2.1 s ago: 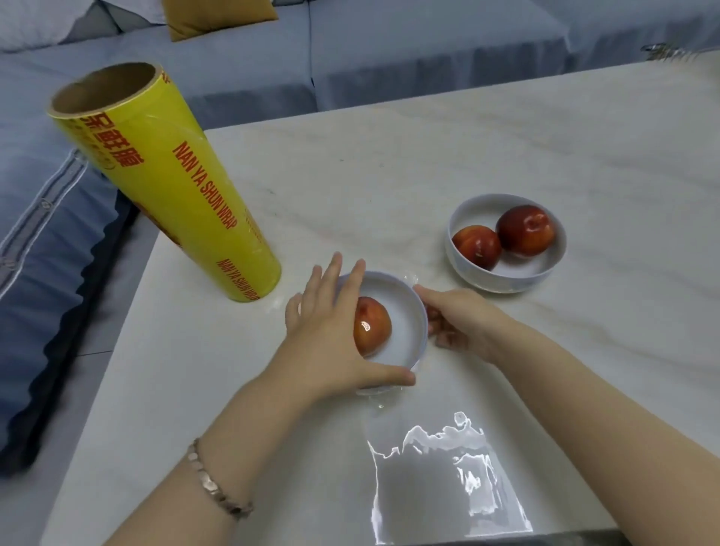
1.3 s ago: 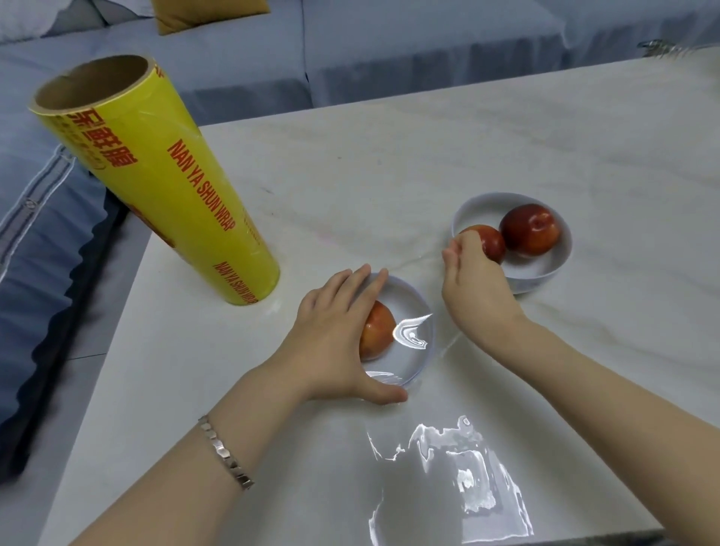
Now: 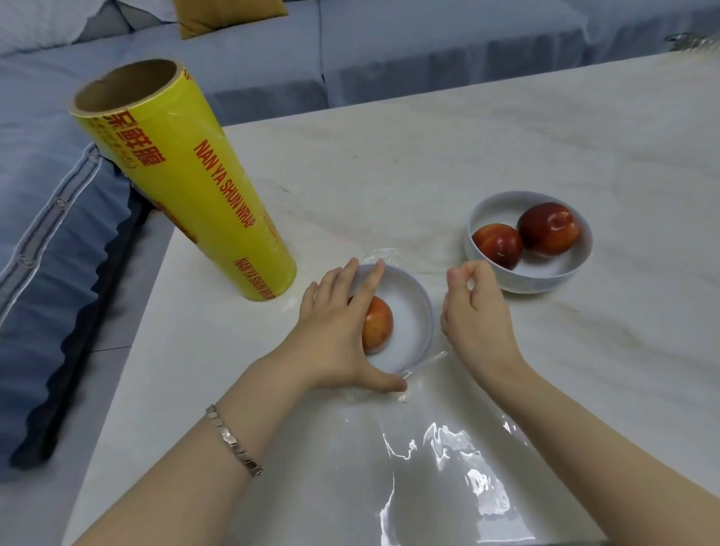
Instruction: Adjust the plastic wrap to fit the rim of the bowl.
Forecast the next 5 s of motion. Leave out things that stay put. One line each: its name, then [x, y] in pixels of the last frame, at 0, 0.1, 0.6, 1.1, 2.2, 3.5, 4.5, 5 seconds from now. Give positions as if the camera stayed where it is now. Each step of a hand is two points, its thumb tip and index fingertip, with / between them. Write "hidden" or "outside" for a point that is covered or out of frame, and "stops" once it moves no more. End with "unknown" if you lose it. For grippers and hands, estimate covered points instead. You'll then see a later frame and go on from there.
white bowl with one nectarine: [379, 322] [379, 323] [381, 321] [372, 323] [372, 319] [388, 385] [392, 387] [383, 391]
sheet of clear plastic wrap: [396, 319] [397, 320] [395, 320] [378, 322] [384, 317] [395, 387] [399, 382] [391, 395]
orange-red nectarine: [369, 323] [369, 323] [370, 322] [363, 326] [366, 321] [381, 390] [384, 392] [376, 402]
left hand: [405, 386]/[383, 252] [405, 385]/[381, 254] [427, 361]/[365, 254] [390, 386]/[367, 249] [411, 368]/[371, 248] [396, 343]/[384, 320] [410, 346]/[391, 325] [389, 369]/[387, 304]
right hand: [450, 265]/[450, 282] [460, 272]/[462, 290] [467, 281]/[462, 306] [417, 305]/[428, 332] [456, 314]/[452, 319] [414, 313]/[433, 350] [398, 263]/[399, 278] [376, 296]/[382, 311]

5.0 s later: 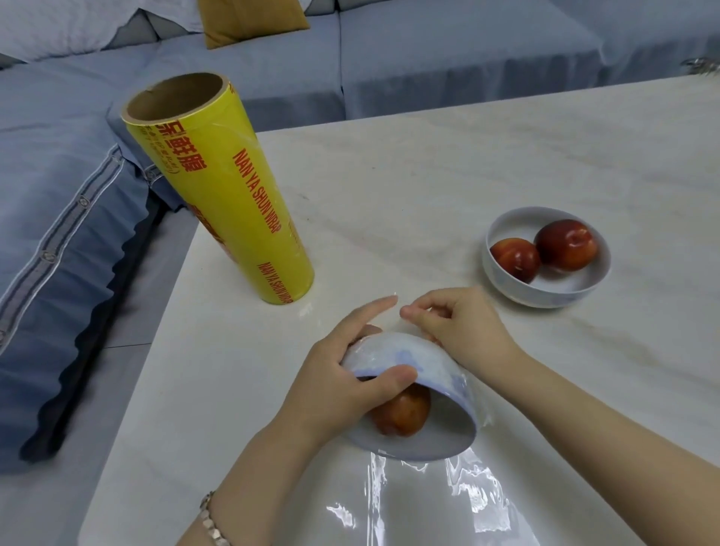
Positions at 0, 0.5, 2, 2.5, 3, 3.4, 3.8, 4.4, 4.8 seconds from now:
white bowl with one nectarine: [407, 396] [409, 401] [387, 406] [387, 412] [391, 413] [386, 410] stops
sheet of clear plastic wrap: [412, 401] [411, 409] [393, 404] [394, 409] [396, 412] [394, 406] [397, 403] [393, 406] [389, 405]
orange-red nectarine: [399, 406] [403, 410] [386, 406] [385, 413] [389, 415] [385, 411] stops
left hand: [414, 375]/[411, 311] [423, 382]/[432, 338] [393, 341]/[399, 333] [393, 357]/[395, 337] [398, 360]/[406, 345] [392, 353]/[402, 344] stops
right hand: [397, 304]/[403, 319] [407, 346]/[426, 355] [428, 320]/[434, 333] [426, 341]/[431, 354] [418, 340]/[451, 369] [434, 324]/[436, 353] [455, 277]/[450, 305] [427, 338]/[436, 357] [416, 311]/[408, 323]

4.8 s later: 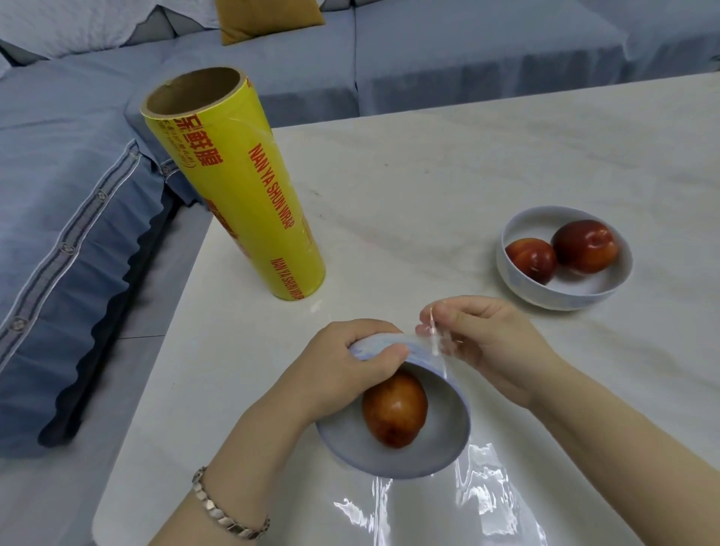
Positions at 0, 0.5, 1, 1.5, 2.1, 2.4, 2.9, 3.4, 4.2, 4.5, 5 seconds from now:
white bowl with one nectarine: [394, 406] [397, 409] [393, 410] [391, 412] [425, 406] [423, 408] [427, 415] [429, 416] [421, 416] [416, 411] [415, 413]
sheet of clear plastic wrap: [399, 404] [400, 412] [395, 414] [392, 417] [425, 406] [427, 407] [431, 413] [434, 412] [422, 416] [418, 413] [415, 415]
orange-red nectarine: [394, 408] [394, 414] [392, 412] [391, 415] [431, 400] [428, 402] [430, 410] [432, 411] [424, 411] stops
left hand: [407, 351]/[416, 343] [404, 367]/[413, 341] [395, 354]/[415, 341] [397, 362]/[400, 341] [398, 320]/[412, 339] [416, 317]/[423, 356] [422, 336]/[432, 355] [428, 340]/[428, 354] [408, 346]/[418, 341] [402, 340]/[415, 347] [404, 343]/[413, 344]
right hand: [430, 311]/[421, 323] [399, 322]/[403, 341] [463, 317]/[456, 312] [400, 379]/[385, 363] [452, 345]/[452, 384] [462, 335]/[448, 336] [450, 335]/[456, 359] [443, 331]/[467, 356] [411, 322]/[425, 345] [461, 309]/[449, 313] [441, 324]/[396, 339]

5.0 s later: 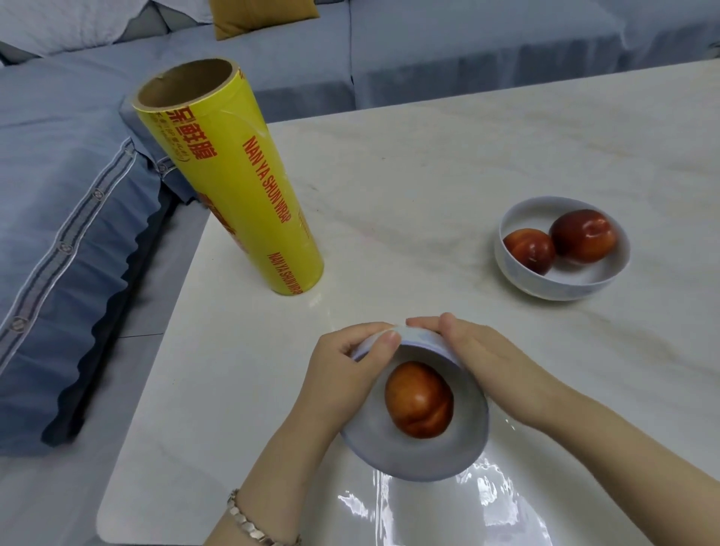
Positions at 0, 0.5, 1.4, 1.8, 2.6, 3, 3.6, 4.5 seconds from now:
left hand: [402, 335]/[411, 336] [399, 326]/[406, 338] [426, 322]/[427, 334] [408, 333]/[414, 336] [406, 332]/[426, 325] [407, 332]/[429, 332] [395, 332]/[415, 330] [395, 347]/[410, 330]
right hand: [439, 314]/[395, 330] [447, 306]/[413, 352] [436, 337]/[445, 342] [466, 289]/[469, 309] [442, 287]/[453, 310] [471, 322]/[477, 358] [426, 320]/[429, 319] [421, 331]/[443, 341]

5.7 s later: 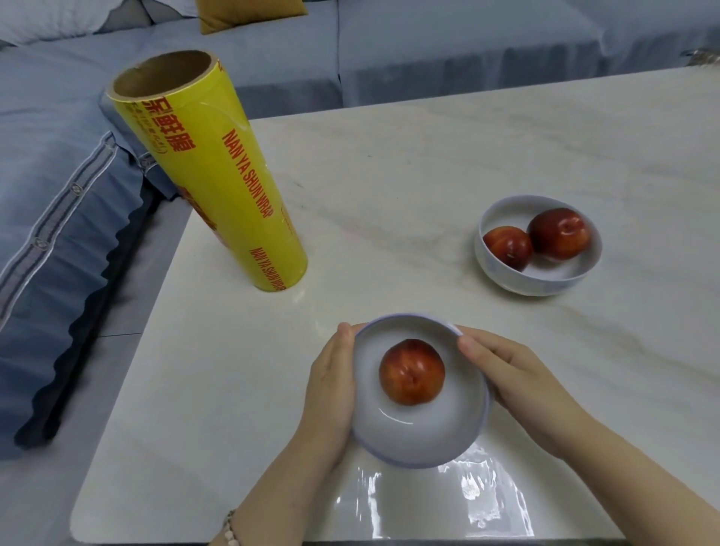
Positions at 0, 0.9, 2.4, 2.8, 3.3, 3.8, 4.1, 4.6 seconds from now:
white bowl with one nectarine: [417, 390] [404, 403] [401, 410] [399, 405] [408, 392] [394, 402] stops
sheet of clear plastic wrap: [417, 390] [407, 403] [403, 413] [399, 408] [409, 392] [400, 396] stops
orange-red nectarine: [412, 371] [398, 386] [395, 396] [395, 389] [397, 375] [383, 389] stops
left hand: [347, 320]/[389, 331] [398, 320]/[411, 323] [396, 339]/[419, 333] [389, 332]/[406, 326] [363, 323]/[384, 338] [397, 331]/[402, 335] [397, 326]/[401, 310] [398, 323]/[414, 320]
right hand: [462, 341]/[429, 337] [433, 338]/[442, 359] [407, 349]/[417, 359] [440, 328]/[424, 359] [444, 324]/[432, 329] [431, 289]/[433, 313] [413, 300]/[419, 313] [425, 303]/[413, 309]

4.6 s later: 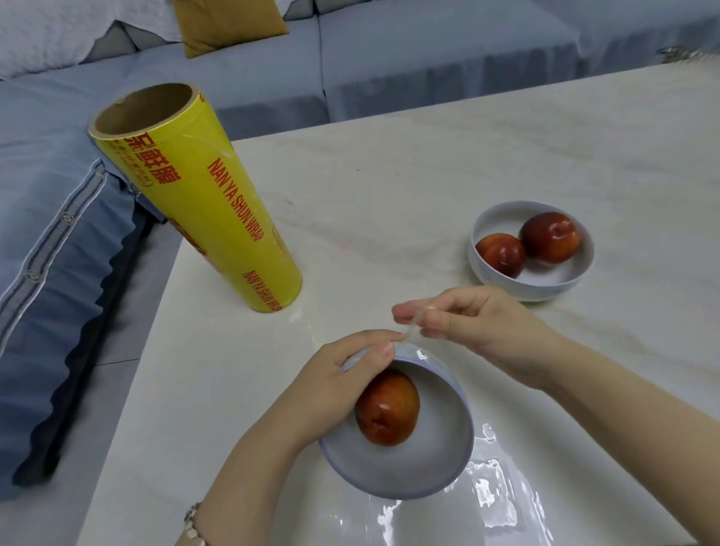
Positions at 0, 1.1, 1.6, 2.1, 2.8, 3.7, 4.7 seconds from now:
white bowl with one nectarine: [397, 421] [391, 425] [394, 423] [398, 394] [388, 413] [396, 420] [395, 413]
sheet of clear plastic wrap: [401, 417] [393, 427] [394, 427] [398, 394] [390, 415] [398, 419] [398, 413]
orange-red nectarine: [387, 408] [380, 412] [381, 412] [385, 388] [375, 408] [383, 412] [383, 406]
left hand: [395, 341]/[412, 337] [383, 353]/[406, 343] [379, 350]/[399, 338] [333, 336]/[358, 334] [369, 326]/[384, 341] [387, 337]/[404, 343] [386, 335]/[407, 338]
right hand: [420, 320]/[409, 327] [434, 324]/[431, 315] [394, 368]/[372, 352] [446, 374]/[432, 353] [408, 351]/[409, 350] [417, 353]/[427, 364] [381, 311]/[394, 328]

